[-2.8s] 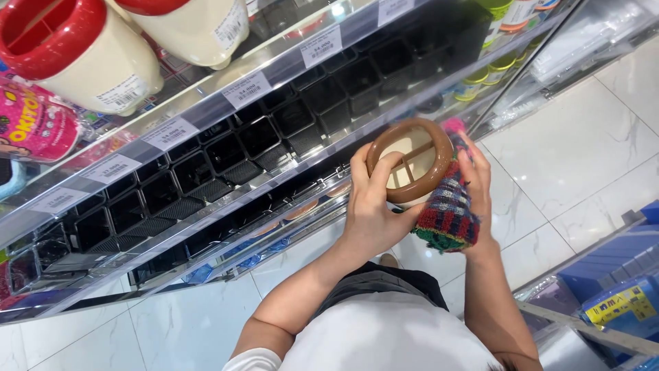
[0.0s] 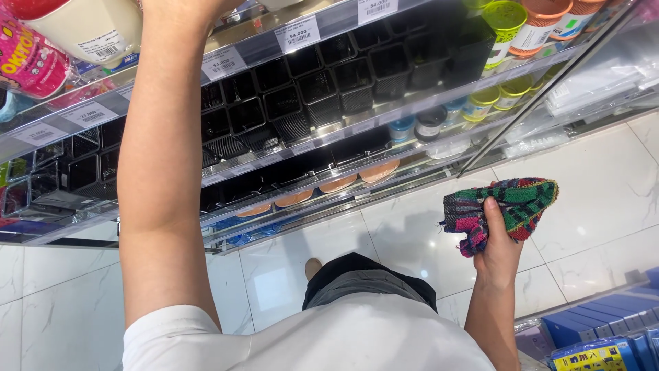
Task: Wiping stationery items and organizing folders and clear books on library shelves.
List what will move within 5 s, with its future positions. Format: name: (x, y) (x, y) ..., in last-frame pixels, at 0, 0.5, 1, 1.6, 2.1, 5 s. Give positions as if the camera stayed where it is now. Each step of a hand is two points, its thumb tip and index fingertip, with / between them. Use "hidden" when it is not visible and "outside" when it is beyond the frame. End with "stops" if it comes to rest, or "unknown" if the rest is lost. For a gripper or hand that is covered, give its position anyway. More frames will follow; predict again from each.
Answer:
multicolored woven cloth: (499, 209) (505, 213) (545, 226) (496, 218) (457, 211) (476, 170)
cream pen holder with brown rim: hidden hidden (427, 31) (447, 175) (432, 176) hidden
right hand: (490, 202)/(503, 186) (502, 208)/(507, 193) (544, 225)/(541, 202) (457, 228)/(505, 164) (436, 240)/(454, 162) (466, 182)/(473, 155)

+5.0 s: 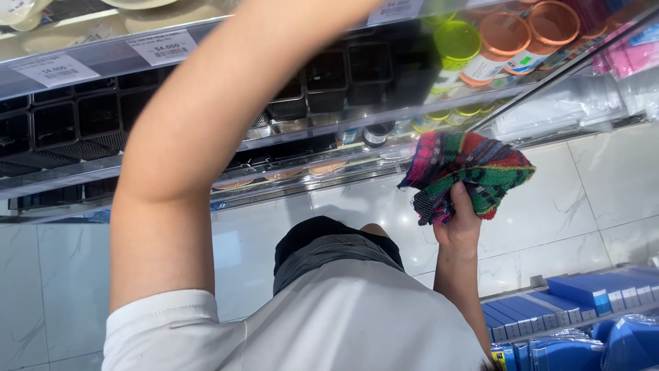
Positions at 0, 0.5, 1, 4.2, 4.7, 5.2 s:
multicolored woven cloth: (465, 173) (501, 188) (536, 118) (523, 164) (490, 183) (561, 172)
cream pen holder with brown rim: hidden (472, 115) (499, 188) outside stops
cream pen holder with brown rim: hidden hidden hidden hidden (473, 122) (471, 180)
right hand: (455, 185)/(463, 158) (508, 130)/(508, 99) (501, 152)/(482, 120) (513, 165)/(519, 145) (507, 160)/(527, 130) (538, 180)/(511, 135)

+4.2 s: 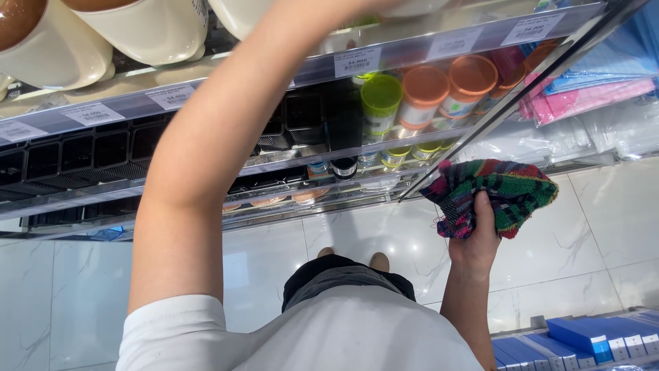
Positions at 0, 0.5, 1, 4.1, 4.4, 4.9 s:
multicolored woven cloth: (491, 196) (458, 214) (510, 207) (522, 233) (474, 233) (546, 248)
cream pen holder with brown rim: hidden (431, 157) (431, 212) (349, 11) stops
cream pen holder with brown rim: hidden hidden hidden (556, 57) (478, 170) (457, 234)
right hand: (481, 197)/(488, 178) (472, 192)/(490, 164) (488, 214)/(465, 170) (498, 239)/(503, 221) (476, 218)/(501, 211) (529, 269)/(506, 204)

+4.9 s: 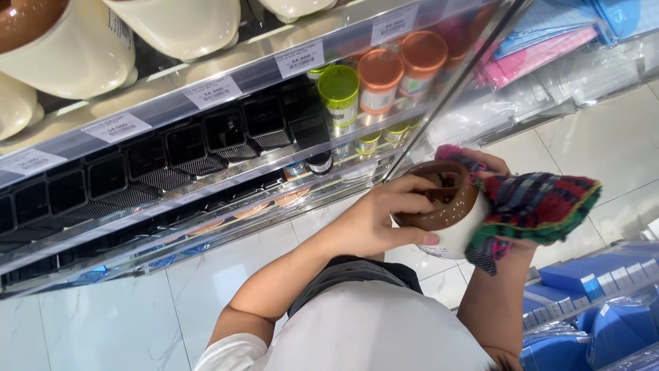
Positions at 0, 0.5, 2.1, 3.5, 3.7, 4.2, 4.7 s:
multicolored woven cloth: (525, 206) (503, 214) (484, 207) (444, 213) (405, 219) (436, 216) (405, 217)
cream pen holder with brown rim: (441, 208) (465, 172) hidden hidden hidden hidden hidden
lime green pen cup: (340, 95) (340, 95) (340, 95) (379, 143) (382, 188) (394, 231) (364, 201)
left hand: (431, 240)/(431, 215) (441, 208)/(440, 183) (464, 63)/(485, 41) (376, 175)/(374, 167) (382, 222)/(391, 214) (374, 248)/(376, 243) (342, 203)/(351, 198)
right hand: (512, 230)/(482, 170) (504, 215)/(480, 173) (468, 203)/(481, 185) (411, 218)/(451, 186) (377, 223)/(421, 175) (418, 241)/(414, 200) (385, 225)/(398, 196)

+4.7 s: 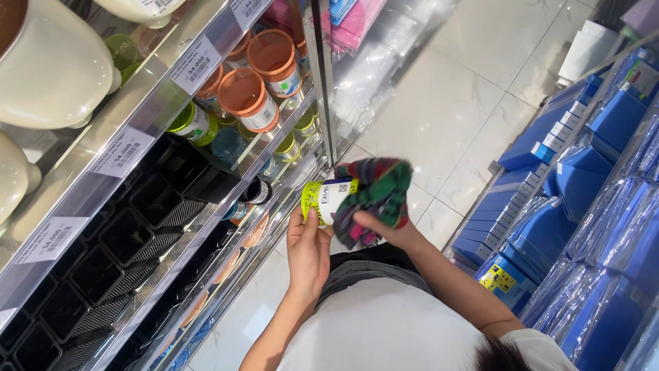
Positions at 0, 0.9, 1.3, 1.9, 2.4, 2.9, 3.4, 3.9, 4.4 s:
multicolored woven cloth: (375, 196) (394, 200) (345, 211) (399, 173) (412, 171) (426, 182) (428, 184) (426, 185) (431, 177)
lime green pen cup: (329, 201) (330, 196) (313, 196) (364, 211) (357, 194) (259, 114) (249, 112) stops
orange mesh pen cup: (248, 100) (248, 100) (248, 100) (248, 100) (248, 100) (248, 100) (248, 100) (274, 83) (270, 99)
left hand: (313, 211)/(318, 203) (315, 213)/(319, 195) (318, 214)/(328, 199) (378, 238)/(371, 240) (354, 219)/(357, 209) (269, 134)/(270, 128) (253, 126)/(257, 123) (299, 93)/(295, 75) (304, 120)/(306, 113)
right hand: (360, 212)/(361, 179) (379, 210)/(388, 186) (334, 241)/(330, 195) (391, 190)/(384, 165) (404, 170)/(390, 165) (429, 166)/(415, 161) (432, 170)/(420, 164) (430, 172)/(420, 164) (433, 177)/(423, 167)

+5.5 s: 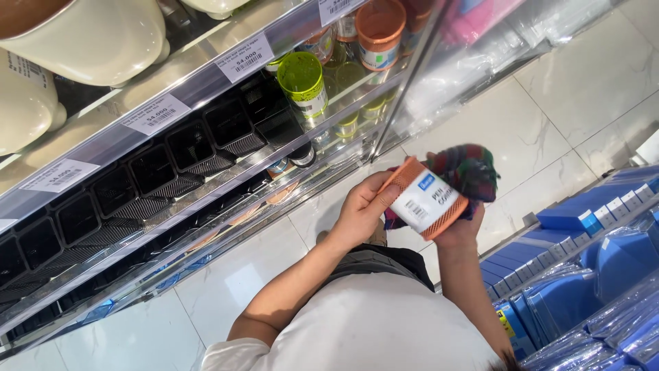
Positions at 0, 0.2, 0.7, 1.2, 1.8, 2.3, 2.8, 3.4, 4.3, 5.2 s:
multicolored woven cloth: (461, 177) (471, 184) (435, 196) (462, 205) (470, 189) (469, 202) (466, 205) (466, 206) (460, 200) (452, 205)
orange mesh pen cup: (423, 198) (410, 181) (406, 174) (415, 190) (381, 91) (353, 54) (345, 53) stops
orange mesh pen cup: (380, 34) (380, 34) (380, 34) (380, 34) (380, 34) (380, 34) (396, 23) (405, 6) (420, 202) (431, 144)
left hand: (395, 189)/(405, 174) (381, 173)/(390, 159) (384, 178)/(392, 167) (434, 219)/(434, 208) (387, 126)/(393, 116) (362, 74)/(357, 70) (388, 55)/(392, 18) (382, 35)/(390, 27) (422, 221)/(421, 212) (417, 166)/(429, 155)
right hand: (473, 179)/(432, 159) (449, 198)/(440, 173) (396, 209)/(459, 171) (426, 225)/(447, 168) (459, 183)/(466, 169) (459, 196)/(463, 184) (456, 200)/(461, 189) (454, 201)/(457, 191) (435, 223)/(434, 180) (466, 187)/(448, 179)

